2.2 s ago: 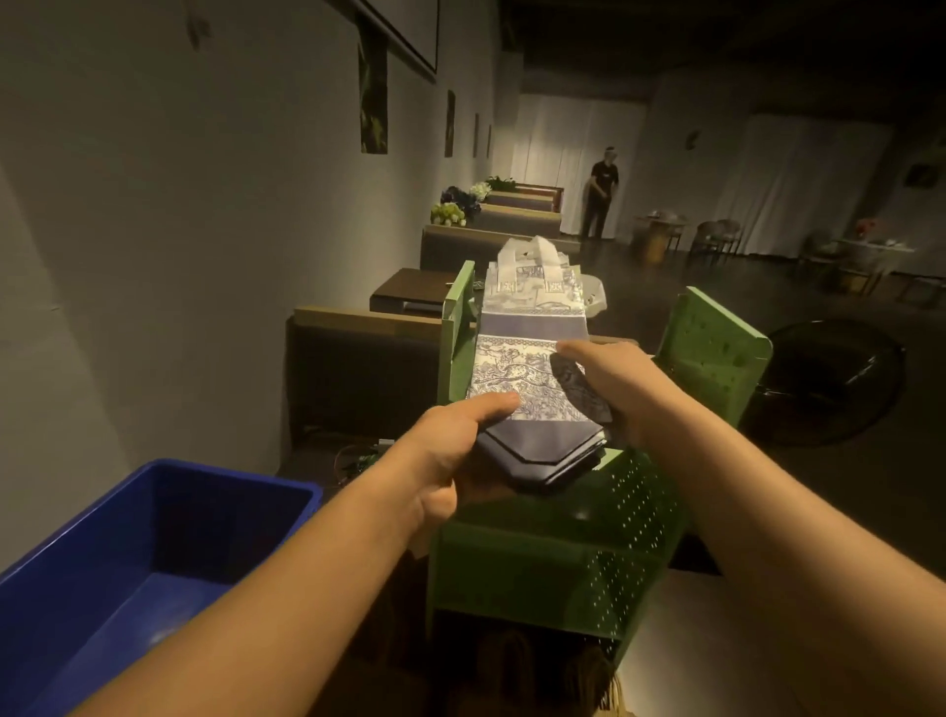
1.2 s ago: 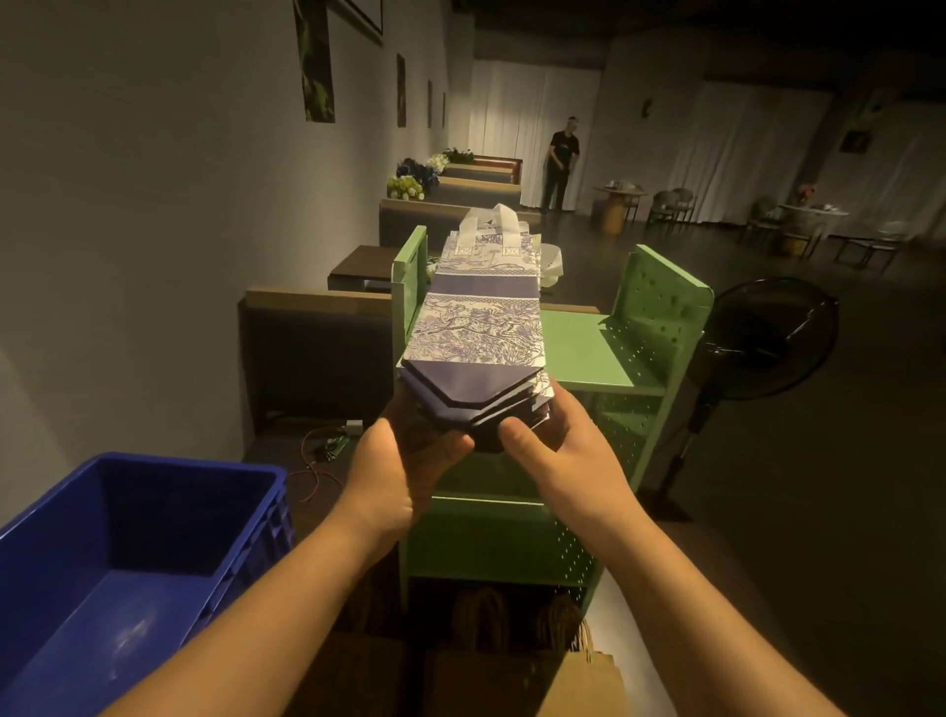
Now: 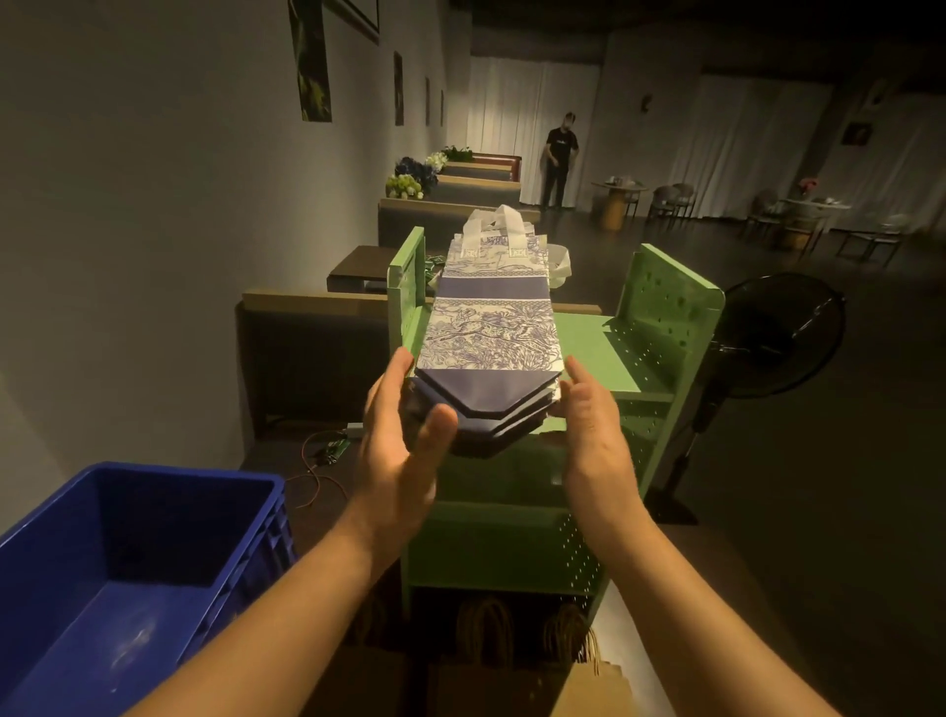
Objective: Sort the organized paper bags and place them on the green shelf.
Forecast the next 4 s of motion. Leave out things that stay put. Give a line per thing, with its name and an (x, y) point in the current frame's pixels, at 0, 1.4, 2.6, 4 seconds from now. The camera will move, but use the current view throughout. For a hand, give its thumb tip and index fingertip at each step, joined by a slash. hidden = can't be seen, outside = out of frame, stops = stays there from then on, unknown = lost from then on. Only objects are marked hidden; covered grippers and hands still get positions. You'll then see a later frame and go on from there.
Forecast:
stack of purple and white patterned bags: (492, 325) (475, 318) (468, 321) (469, 326)
left hand: (457, 422)/(415, 341) (423, 358)/(407, 329) (470, 456)/(425, 375) (470, 447)/(394, 350)
right hand: (578, 383)/(562, 351) (521, 320)/(520, 309) (475, 443)/(505, 344) (495, 425)/(542, 352)

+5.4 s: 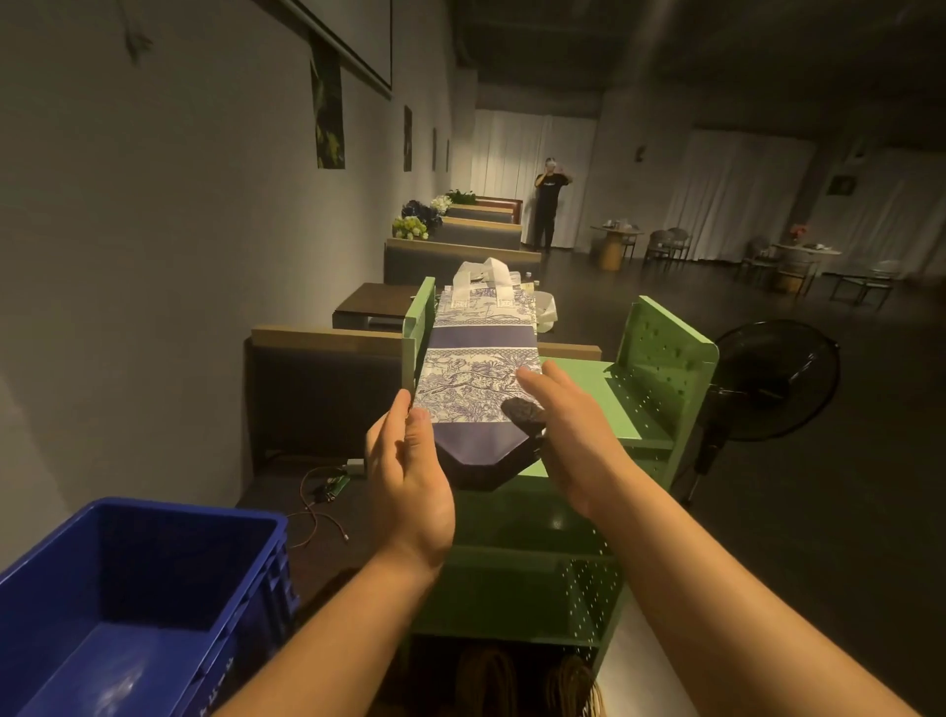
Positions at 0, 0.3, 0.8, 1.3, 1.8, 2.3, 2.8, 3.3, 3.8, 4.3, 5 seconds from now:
left hand: (406, 409)/(403, 382) (399, 408)/(405, 384) (405, 408)/(406, 381) (411, 386)/(415, 394) (403, 403)/(411, 390) (407, 413)/(404, 379) (408, 426)/(399, 389) (494, 490)/(439, 411) (453, 542)/(410, 487) outside outside
right hand: (512, 371)/(500, 357) (527, 357)/(501, 356) (525, 324)/(512, 346) (535, 369)/(515, 402) (532, 376)/(524, 408) (536, 388)/(514, 370) (576, 399)/(563, 385) (554, 439)/(523, 420) (559, 493)/(534, 486) (582, 685)/(565, 690) outside

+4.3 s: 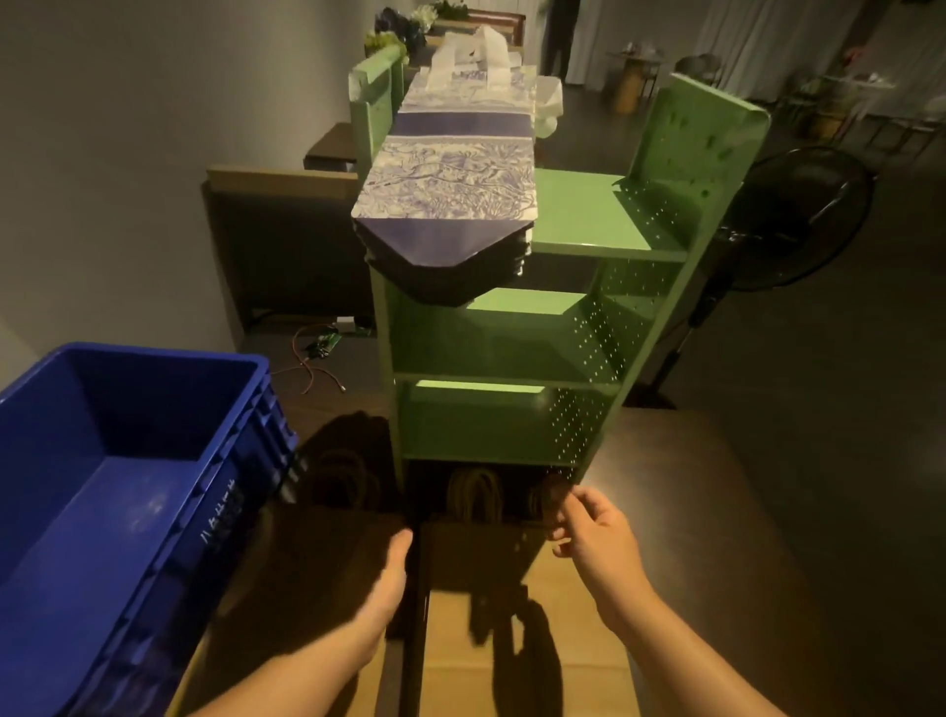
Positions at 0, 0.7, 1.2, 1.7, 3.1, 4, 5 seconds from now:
stack of narrow brown paper bags: (476, 628) (495, 645) (496, 648) (479, 646) (548, 533) (538, 465) (466, 348)
left hand: (413, 528)/(401, 537) (465, 590)/(411, 623) (492, 610)/(421, 605) (476, 611)/(416, 589) (450, 467)/(453, 502) (488, 380)/(528, 408) (468, 406)/(466, 426)
right hand: (563, 494)/(547, 499) (522, 626)/(529, 613) (512, 648)/(507, 635) (501, 610)/(514, 611) (540, 488)/(517, 455) (549, 391)/(529, 399) (512, 390)/(512, 406)

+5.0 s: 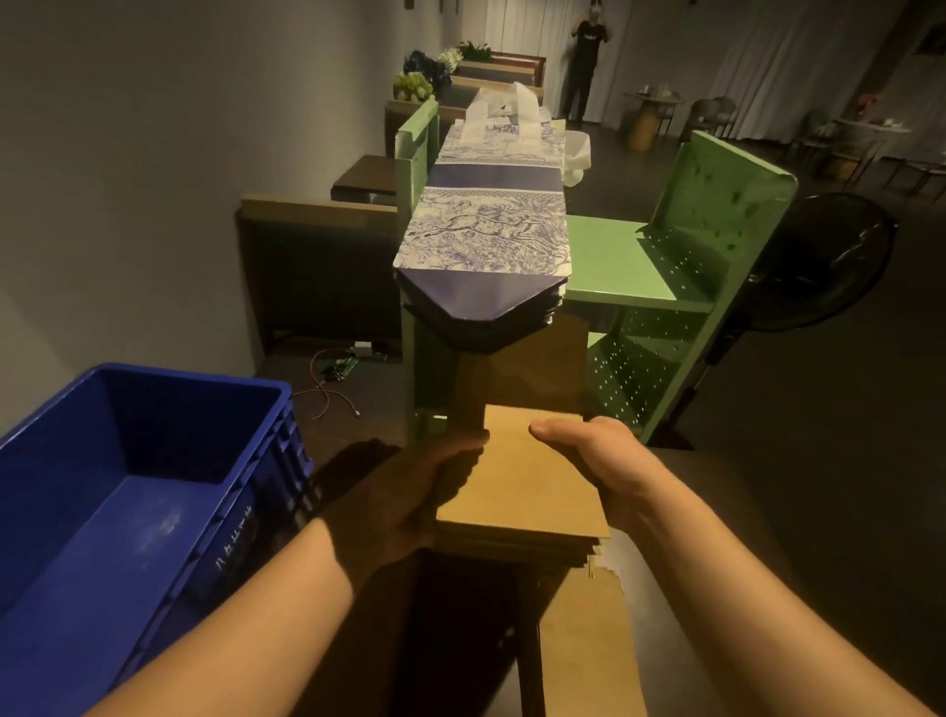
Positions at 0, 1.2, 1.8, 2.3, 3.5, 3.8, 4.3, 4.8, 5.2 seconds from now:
stack of narrow brown paper bags: (522, 429) (488, 380) (479, 387) (480, 390) (475, 389) (487, 387) stops
left hand: (490, 446)/(487, 465) (441, 383)/(453, 394) (425, 433)/(436, 424) (468, 476)/(456, 472) (393, 434)/(387, 420) (413, 436)/(417, 394) (423, 417)/(425, 387) (471, 461)/(438, 379) (466, 453)/(435, 384)
right hand: (533, 430)/(532, 445) (528, 357)/(523, 385) (540, 402)/(513, 438) (493, 490)/(505, 457) (579, 429)/(555, 422) (550, 408)/(538, 436) (540, 367)/(534, 397) (498, 463)/(528, 410) (510, 460)/(522, 426)

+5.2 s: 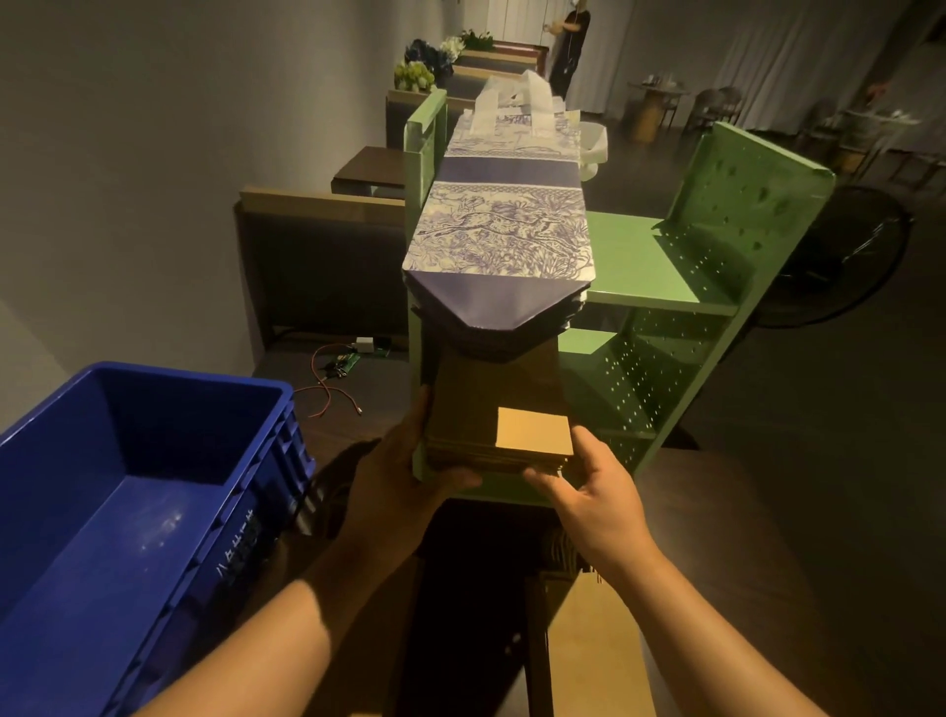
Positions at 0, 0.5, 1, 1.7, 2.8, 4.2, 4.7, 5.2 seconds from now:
left hand: (478, 462)/(444, 388) (460, 474)/(457, 455) (453, 469)/(449, 452) (438, 438)/(430, 392) (440, 448)/(422, 398) (409, 405)/(423, 388) (409, 429)/(426, 409) (419, 435)/(433, 413)
right hand: (522, 467)/(535, 433) (506, 479)/(525, 436) (510, 469)/(525, 435) (528, 451)/(560, 404) (586, 427)/(560, 420) (573, 339)/(525, 362) (549, 358)/(513, 378) (556, 371)/(514, 387)

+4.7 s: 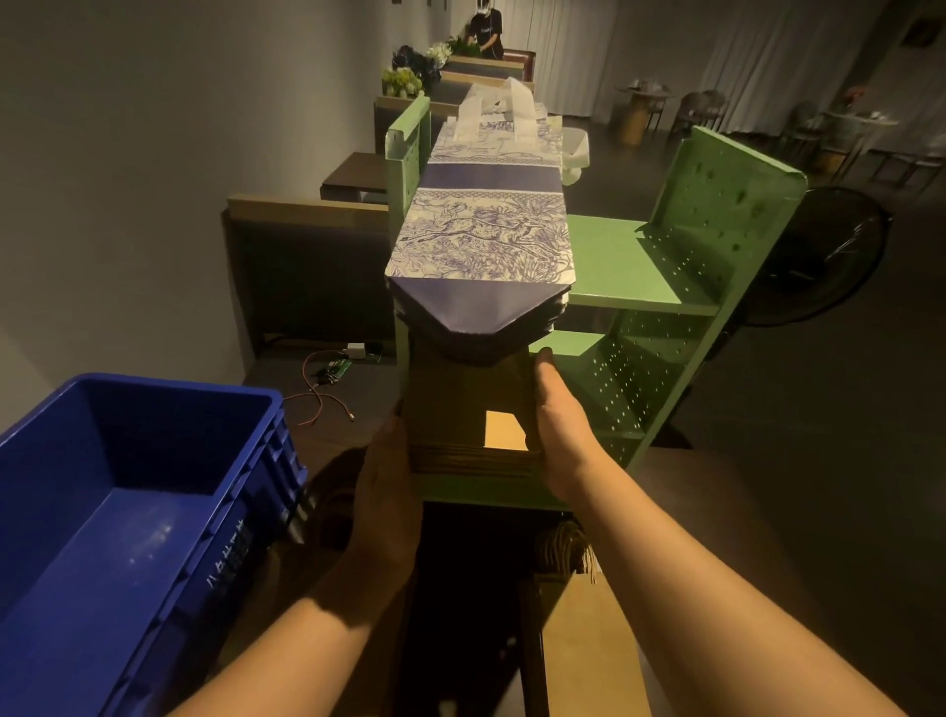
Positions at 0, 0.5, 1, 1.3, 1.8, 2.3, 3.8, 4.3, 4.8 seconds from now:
left hand: (400, 436)/(417, 415) (410, 441)/(424, 419) (419, 411)/(419, 412) (420, 399)/(425, 403) (407, 408)/(423, 393) (424, 426)/(419, 393) (441, 453)/(438, 421) (427, 450)/(444, 430) (430, 441)/(438, 415)
right hand: (538, 361)/(502, 382) (545, 374)/(504, 391) (497, 408)/(513, 434) (500, 403)/(519, 430) (541, 397)/(509, 428) (513, 424)/(535, 399) (514, 464)/(521, 438) (521, 458)/(518, 444) (516, 457)/(521, 436)

